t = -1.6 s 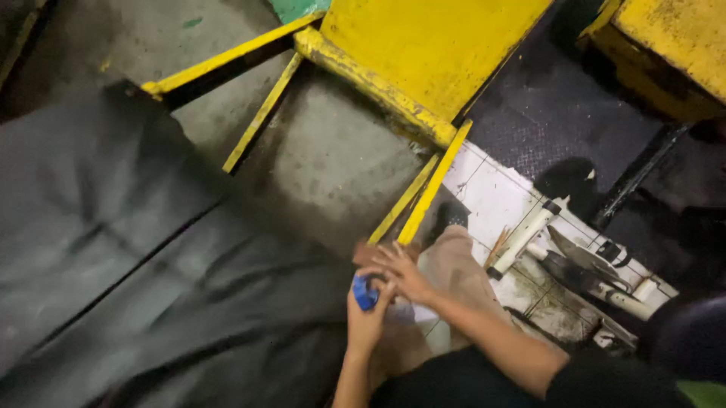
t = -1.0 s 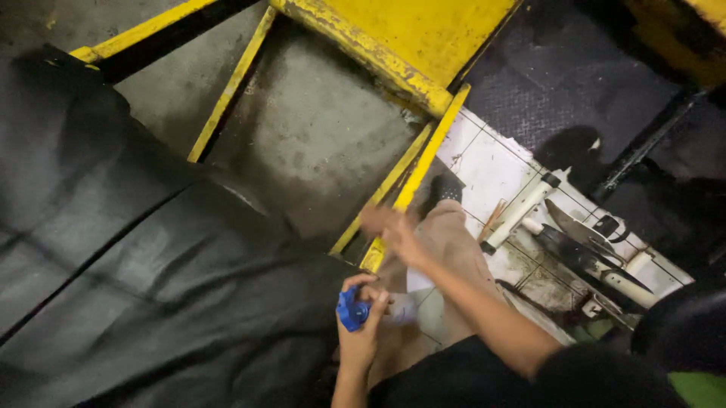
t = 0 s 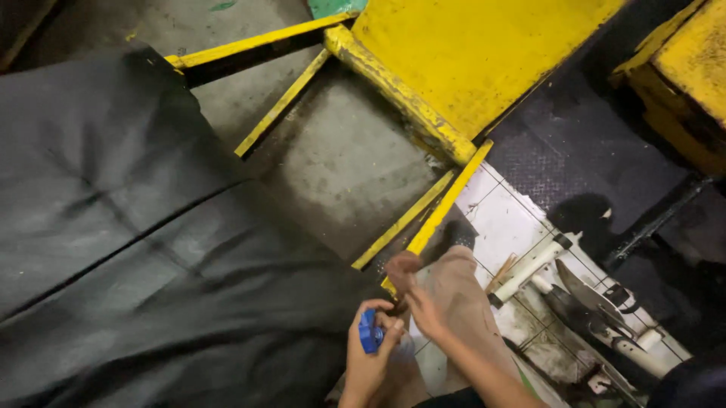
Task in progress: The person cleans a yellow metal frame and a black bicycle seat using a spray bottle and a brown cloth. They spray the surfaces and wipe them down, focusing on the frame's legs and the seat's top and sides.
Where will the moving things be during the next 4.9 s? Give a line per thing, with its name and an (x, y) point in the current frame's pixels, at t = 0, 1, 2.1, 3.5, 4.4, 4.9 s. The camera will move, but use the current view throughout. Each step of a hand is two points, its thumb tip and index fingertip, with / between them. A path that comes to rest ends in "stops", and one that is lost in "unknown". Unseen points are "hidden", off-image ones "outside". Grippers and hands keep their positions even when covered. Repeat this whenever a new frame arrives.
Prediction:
spray bottle with blue trigger: (383, 334) (387, 335) (391, 314) (401, 266) (399, 291) (393, 286)
brown cloth: (404, 270) (404, 239) (389, 270) (457, 201) (429, 248) (459, 181)
left hand: (401, 325)/(392, 310) (408, 325)/(396, 309) (406, 306)/(396, 292) (422, 274)/(418, 259) (415, 296)/(410, 279) unknown
right hand: (407, 298)/(409, 287) (400, 231)/(399, 227) (395, 283)/(391, 263) (459, 197)/(459, 193) (429, 241)/(437, 238) (461, 173)/(464, 170)

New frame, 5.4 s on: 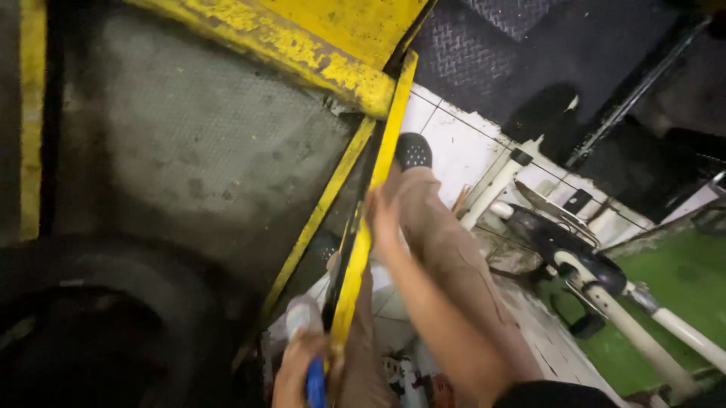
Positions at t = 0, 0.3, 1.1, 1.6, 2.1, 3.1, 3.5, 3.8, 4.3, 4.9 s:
spray bottle with blue trigger: (307, 346) (317, 344) (308, 345) (307, 350) (328, 325) (337, 191) (342, 186) (346, 189) (347, 189) (317, 191)
brown cloth: (382, 195) (367, 294) (370, 384) (383, 222) (364, 291) (381, 133) (394, 102) (387, 131) (390, 130) (361, 210)
left hand: (330, 396)/(326, 374) (344, 353)/(340, 325) (343, 342)/(329, 316) (343, 350)/(333, 322) (363, 334)/(353, 298) (356, 212)/(354, 172) (359, 215)/(362, 172) (363, 214)/(363, 174) (366, 217)/(363, 171) (327, 188)/(286, 185)
right hand: (379, 187)/(375, 191) (357, 297)/(375, 277) (383, 341)/(367, 333) (385, 208)/(373, 213) (351, 282)/(354, 264) (389, 107)/(387, 103) (398, 85)/(387, 95) (390, 112)/(401, 108) (392, 116)/(403, 108) (359, 209)/(366, 191)

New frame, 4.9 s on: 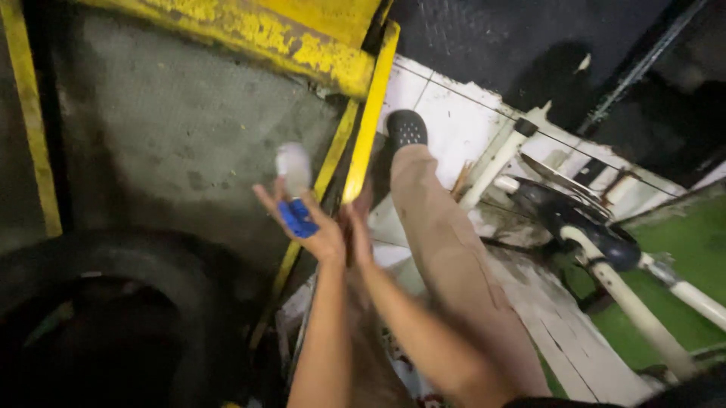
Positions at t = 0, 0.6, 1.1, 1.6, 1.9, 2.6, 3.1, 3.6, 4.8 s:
spray bottle with blue trigger: (295, 190) (225, 338) outside outside outside outside (294, 340) (279, 338) outside
brown cloth: (355, 207) (353, 273) (349, 356) (296, 281) (288, 317) (382, 227) (390, 240) (305, 284) (339, 204)
left hand: (305, 188)/(264, 183) (219, 363)/(214, 319) outside outside outside outside (308, 307)/(290, 317) (300, 313)/(294, 308) outside
right hand: (351, 207)/(363, 187) (344, 240)/(328, 224) (359, 171)/(358, 162) (306, 286)/(304, 263) (298, 332)/(293, 321) (394, 225)/(390, 213) (409, 242)/(404, 230) (305, 329)/(305, 294) (327, 243)/(331, 240)

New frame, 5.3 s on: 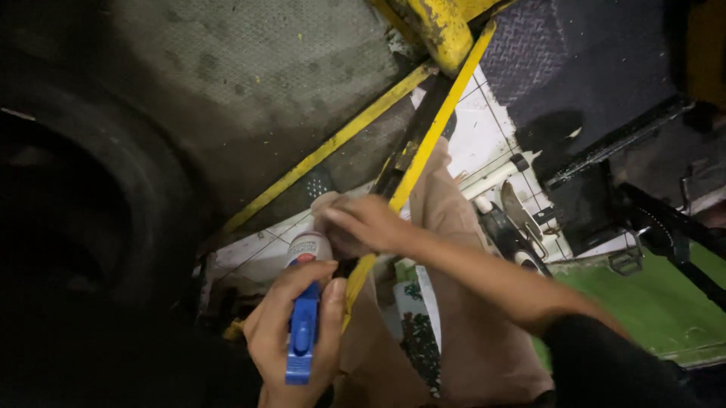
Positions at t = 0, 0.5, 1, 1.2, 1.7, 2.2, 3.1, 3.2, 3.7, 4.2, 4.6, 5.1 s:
spray bottle with blue trigger: (306, 283) (323, 273) (337, 249) (356, 248) (341, 225) (338, 221) (509, 367) outside outside hidden hidden hidden
brown cloth: (344, 230) (412, 171) (390, 142) (364, 222) (363, 235) (377, 268) (607, 323) (684, 374) outside outside outside (384, 309)
left hand: (336, 281)/(325, 266) (336, 264)/(326, 249) (351, 236)/(342, 220) (375, 216)/(366, 204) (358, 184)/(350, 180) (357, 183)/(348, 182) (554, 322)/(531, 305) (611, 374)/(588, 353) outside unknown
right hand: (331, 216)/(337, 229) (401, 187)/(419, 164) (416, 148)/(399, 148) (384, 228)/(359, 220) (370, 266)/(370, 244) (384, 267)/(360, 252) outside outside outside outside (409, 396)/(426, 354) (406, 296)/(410, 264)

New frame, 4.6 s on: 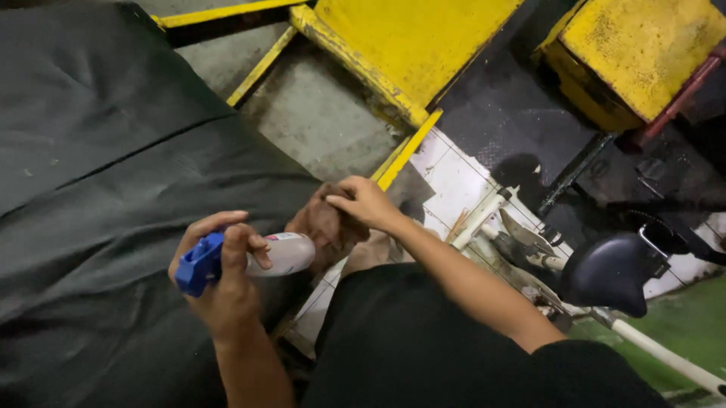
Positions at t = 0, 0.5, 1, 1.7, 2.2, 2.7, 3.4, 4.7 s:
spray bottle with blue trigger: (252, 257) (254, 264) (296, 252) (511, 227) (631, 277) (660, 292) (668, 332) (667, 351)
brown cloth: (329, 223) (346, 217) (348, 207) (350, 229) stops
left hand: (236, 226)/(239, 216) (255, 234)/(259, 224) (306, 221)/(311, 214) (538, 212)/(534, 177) (629, 287)/(620, 249) (660, 297)/(644, 266) (667, 337)/(647, 314) (665, 351)/(657, 331)
right hand: (329, 199)/(344, 196) (363, 219)/(367, 199) (353, 219)/(356, 194) (472, 242)/(466, 226) (672, 237)/(643, 213) (653, 254)/(642, 238) (653, 298)/(646, 284) (646, 319)/(640, 303)

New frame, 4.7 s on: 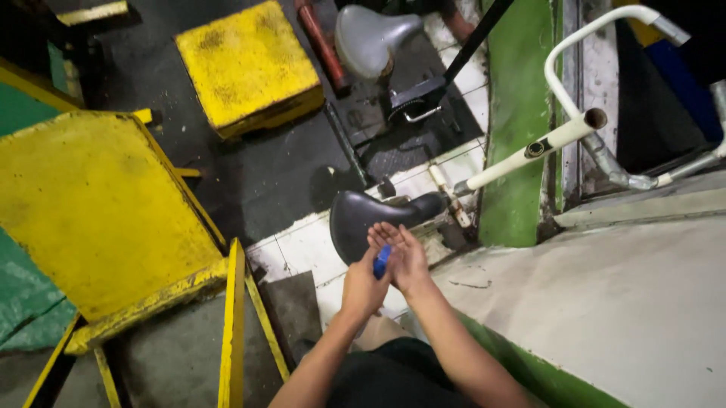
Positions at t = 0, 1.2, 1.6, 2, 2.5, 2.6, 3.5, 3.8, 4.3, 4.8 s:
spray bottle with blue trigger: (379, 272) (372, 221) (376, 222) (360, 246) stops
left hand: (395, 259)/(385, 248) (387, 227)/(376, 201) (395, 239)/(374, 199) (373, 290)/(380, 246) (233, 258)/(256, 216) (195, 260)/(225, 208) (262, 276)/(207, 227) (176, 297)/(217, 313) (239, 272)/(259, 252) (299, 278)/(288, 254)
right hand: (403, 224)/(386, 224) (446, 232)/(431, 226) (450, 230)/(434, 223) (462, 229)/(438, 212) (239, 256)/(227, 221) (231, 302)/(215, 268) (282, 259)/(241, 259) (261, 281)/(214, 270) (222, 299)/(219, 283) (289, 192)/(298, 224)

